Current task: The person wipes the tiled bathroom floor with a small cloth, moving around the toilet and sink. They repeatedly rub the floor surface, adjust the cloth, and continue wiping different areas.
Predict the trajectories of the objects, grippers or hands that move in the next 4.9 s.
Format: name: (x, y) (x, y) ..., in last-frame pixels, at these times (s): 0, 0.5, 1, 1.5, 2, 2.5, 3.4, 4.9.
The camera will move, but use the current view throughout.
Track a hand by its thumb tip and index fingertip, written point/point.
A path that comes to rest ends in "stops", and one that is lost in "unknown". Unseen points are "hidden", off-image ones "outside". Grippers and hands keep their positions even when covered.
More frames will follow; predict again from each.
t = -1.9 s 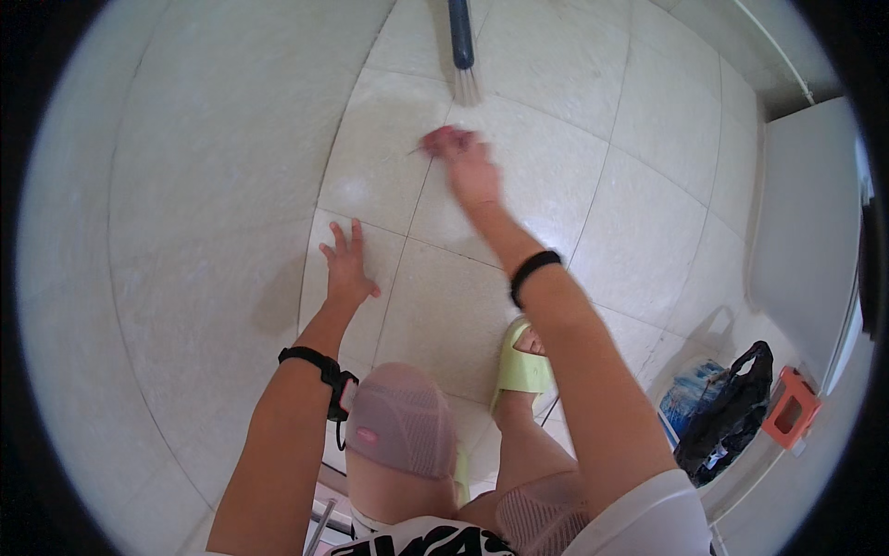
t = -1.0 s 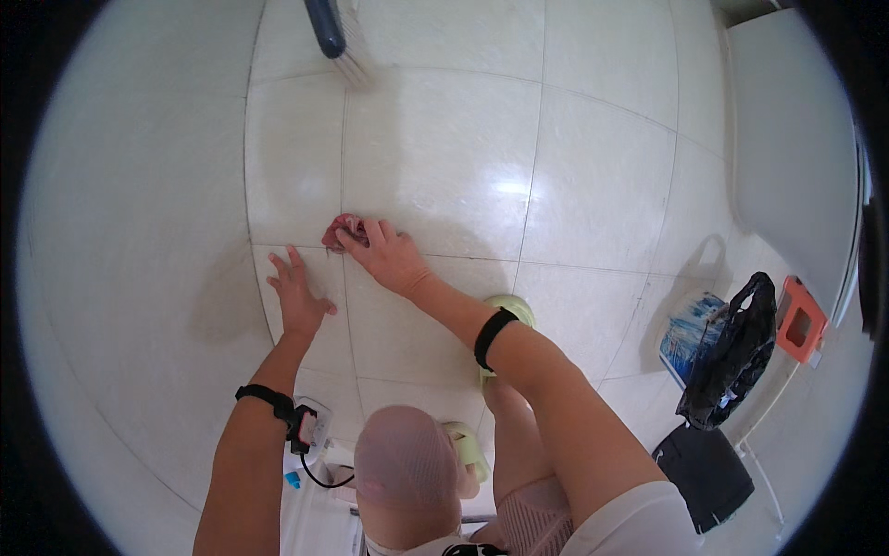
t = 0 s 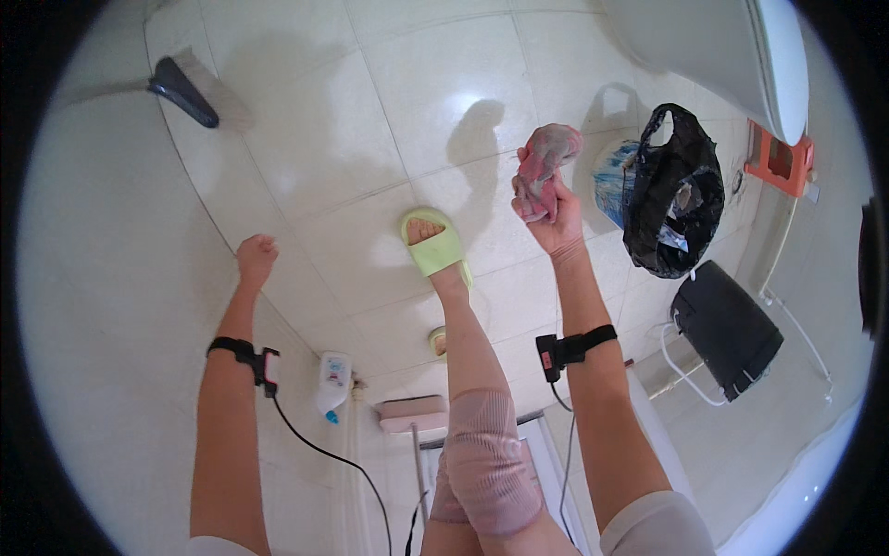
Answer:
pink patterned cloth: (546, 167) (548, 131) (505, 109) (514, 130) (525, 126) (500, 129) (565, 159) (510, 138)
left hand: (277, 253)/(269, 238) (503, 147)/(505, 153) (471, 122)/(467, 120) (450, 109)/(447, 107) (483, 110)/(481, 116) (471, 134)/(497, 144) (523, 157)/(516, 154) (455, 146)/(478, 129)
right hand: (555, 164)/(530, 145) (559, 133)/(539, 116) (513, 133)/(518, 120) (577, 163)/(559, 161) (521, 157)/(533, 153) (548, 189)/(538, 192) (569, 166)/(559, 164) (538, 180)/(537, 149)

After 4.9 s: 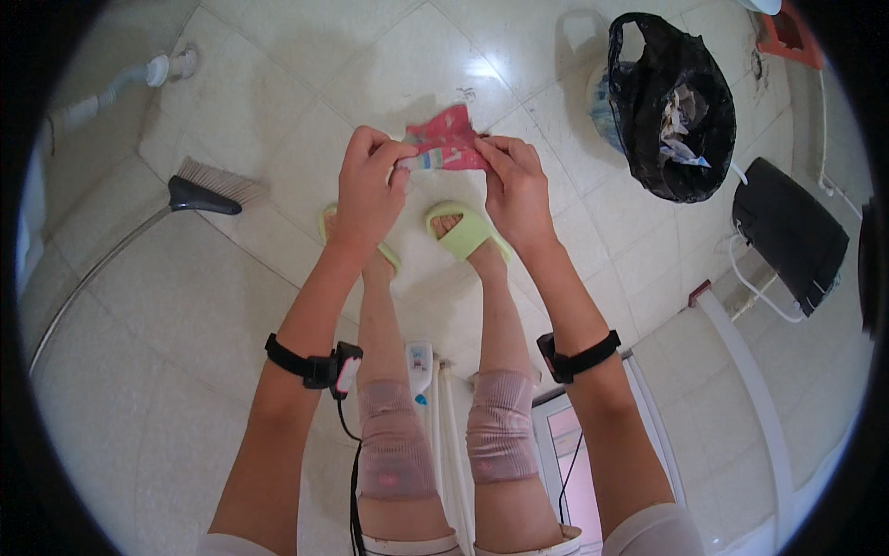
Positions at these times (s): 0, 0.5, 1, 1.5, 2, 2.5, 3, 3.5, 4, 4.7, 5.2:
pink patterned cloth: (444, 142) (460, 179) (472, 191) (431, 177) (371, 186) (285, 239) (324, 205) (277, 206) (292, 201) (247, 198) (247, 256)
broom with metal handle: (203, 196) (203, 196) (203, 196) (203, 196) (203, 196) (203, 196) (203, 196) (203, 196) (196, 207) outside outside
left hand: (399, 172)/(409, 150) (436, 157)/(421, 151) (450, 191)/(454, 167) (366, 158)/(430, 157) (322, 167)/(367, 155) (271, 233)/(270, 232) (321, 200)/(313, 194) (278, 203)/(262, 195) (303, 210)/(288, 196) (245, 198)/(233, 196) (254, 250)/(240, 255)
right hand: (492, 166)/(474, 140) (492, 163)/(480, 153) (484, 182)/(490, 163) (449, 189)/(457, 177) (393, 218)/(369, 197) (380, 139)/(371, 126) (293, 160)/(280, 150) (156, 248)/(128, 229) (142, 206)/(130, 193) unknown

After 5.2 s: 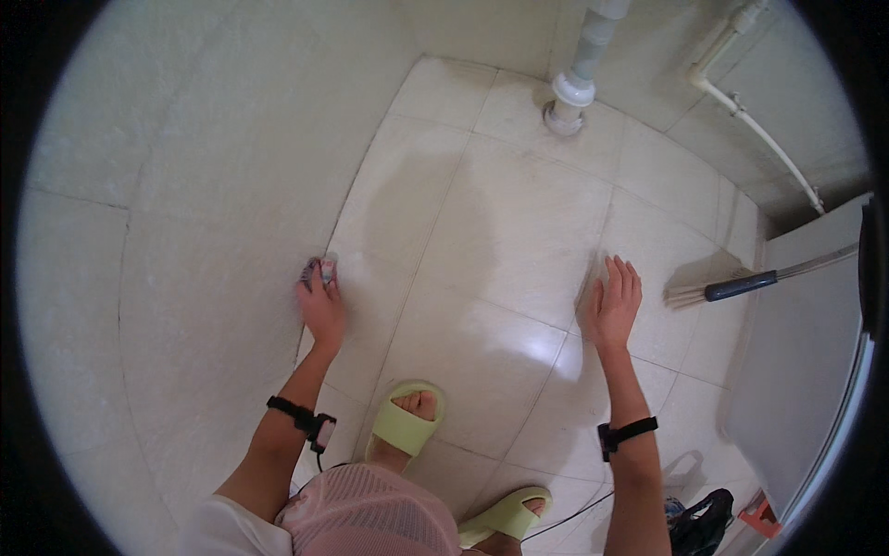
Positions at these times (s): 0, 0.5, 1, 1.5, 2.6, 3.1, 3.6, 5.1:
pink patterned cloth: (320, 272) (556, 283) (418, 265) (311, 275) (378, 142) (394, 154) (469, 157) (428, 58)
left hand: (331, 282)/(317, 262) (548, 291)/(559, 279) (421, 286)/(427, 274) (319, 291)/(313, 261) (397, 146)/(389, 136) (403, 178)/(413, 154) (469, 177)/(481, 161) (435, 69)/(434, 59)
right hand: (601, 283)/(610, 257) (608, 292)/(611, 276) (613, 292)/(613, 279) (616, 293)/(617, 283) (614, 304)/(619, 290) (611, 306)/(616, 292) (611, 306)/(615, 294) (606, 313)/(614, 297)

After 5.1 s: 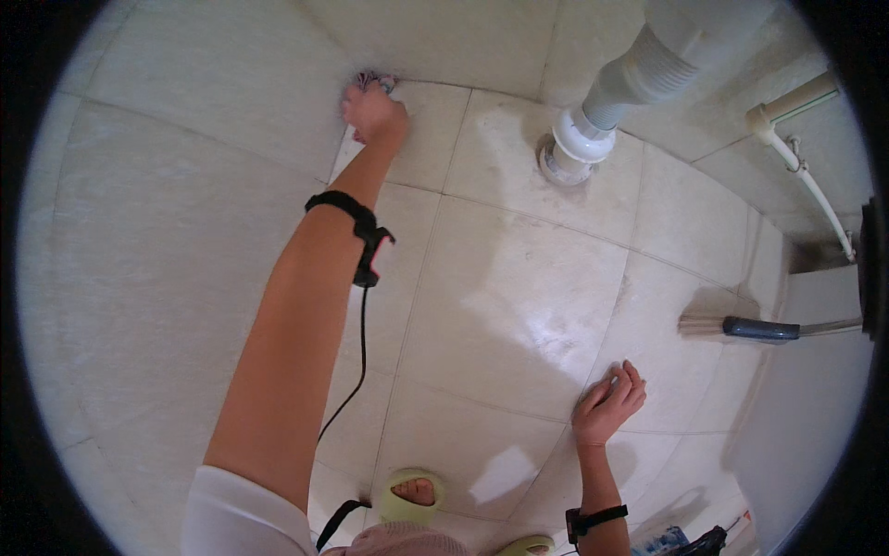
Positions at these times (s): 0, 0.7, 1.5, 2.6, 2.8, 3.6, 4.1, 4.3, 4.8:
pink patterned cloth: (372, 88) (434, 117) (510, 247) (552, 224) (526, 225) (337, 174) (353, 127) (419, 93) (402, 171)
left hand: (384, 100)/(381, 87) (429, 141)/(454, 130) (469, 220)/(501, 215) (526, 246)/(555, 233) (497, 244)/(527, 240) (359, 190)/(368, 163) (357, 135)/(367, 117) (417, 121)/(430, 99) (403, 210)/(427, 187)

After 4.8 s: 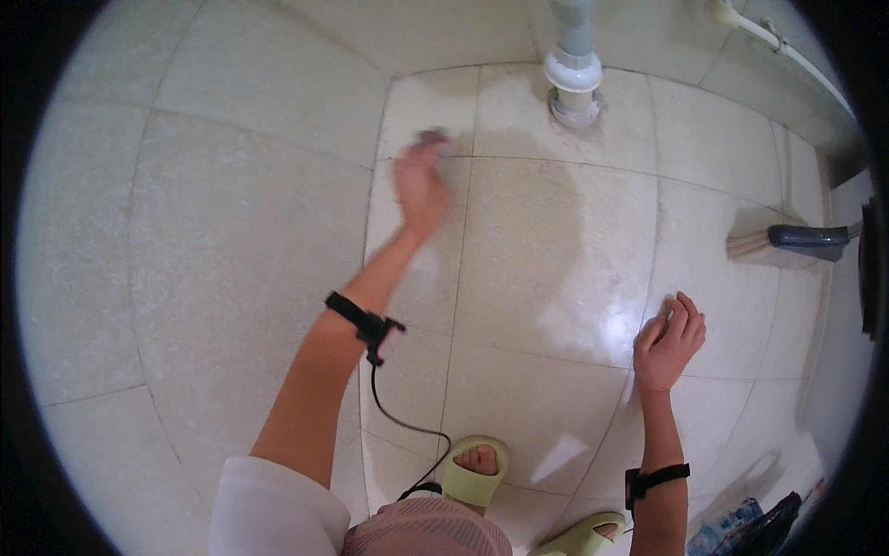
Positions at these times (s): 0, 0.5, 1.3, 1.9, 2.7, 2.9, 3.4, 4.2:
pink patterned cloth: (433, 143) (648, 236) (486, 132) (526, 178) (442, 105) (478, 124) (388, 209) (390, 309)
left hand: (441, 178)/(458, 153) (606, 235)/(636, 231) (492, 158)/(512, 139) (502, 188)/(529, 175) (432, 134)/(450, 114) (476, 152)/(493, 128) (403, 228)/(421, 204) (397, 325)/(409, 301)
right hand: (664, 319)/(672, 301) (663, 317)/(670, 299) (662, 319)/(668, 301) (662, 322)/(669, 304) (662, 321)/(670, 302) (661, 319)/(669, 300) (667, 315)/(672, 297) (729, 402)/(740, 389)

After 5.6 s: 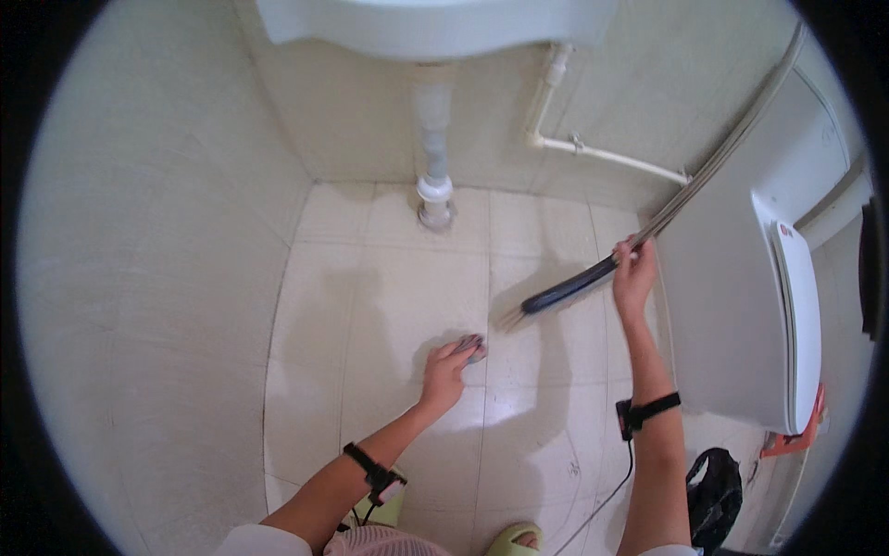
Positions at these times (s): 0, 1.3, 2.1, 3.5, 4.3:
pink patterned cloth: (469, 347) (368, 298) (462, 205) (494, 251) (621, 304)
broom with metal handle: (569, 286) (313, 232) stops
left hand: (464, 362)/(479, 346) (367, 313)/(372, 297) (459, 225)/(476, 209) (482, 271)/(501, 256) (598, 302)/(616, 301)
right hand: (623, 243)/(626, 239) (558, 313)/(569, 298) (595, 346)/(613, 334) stops

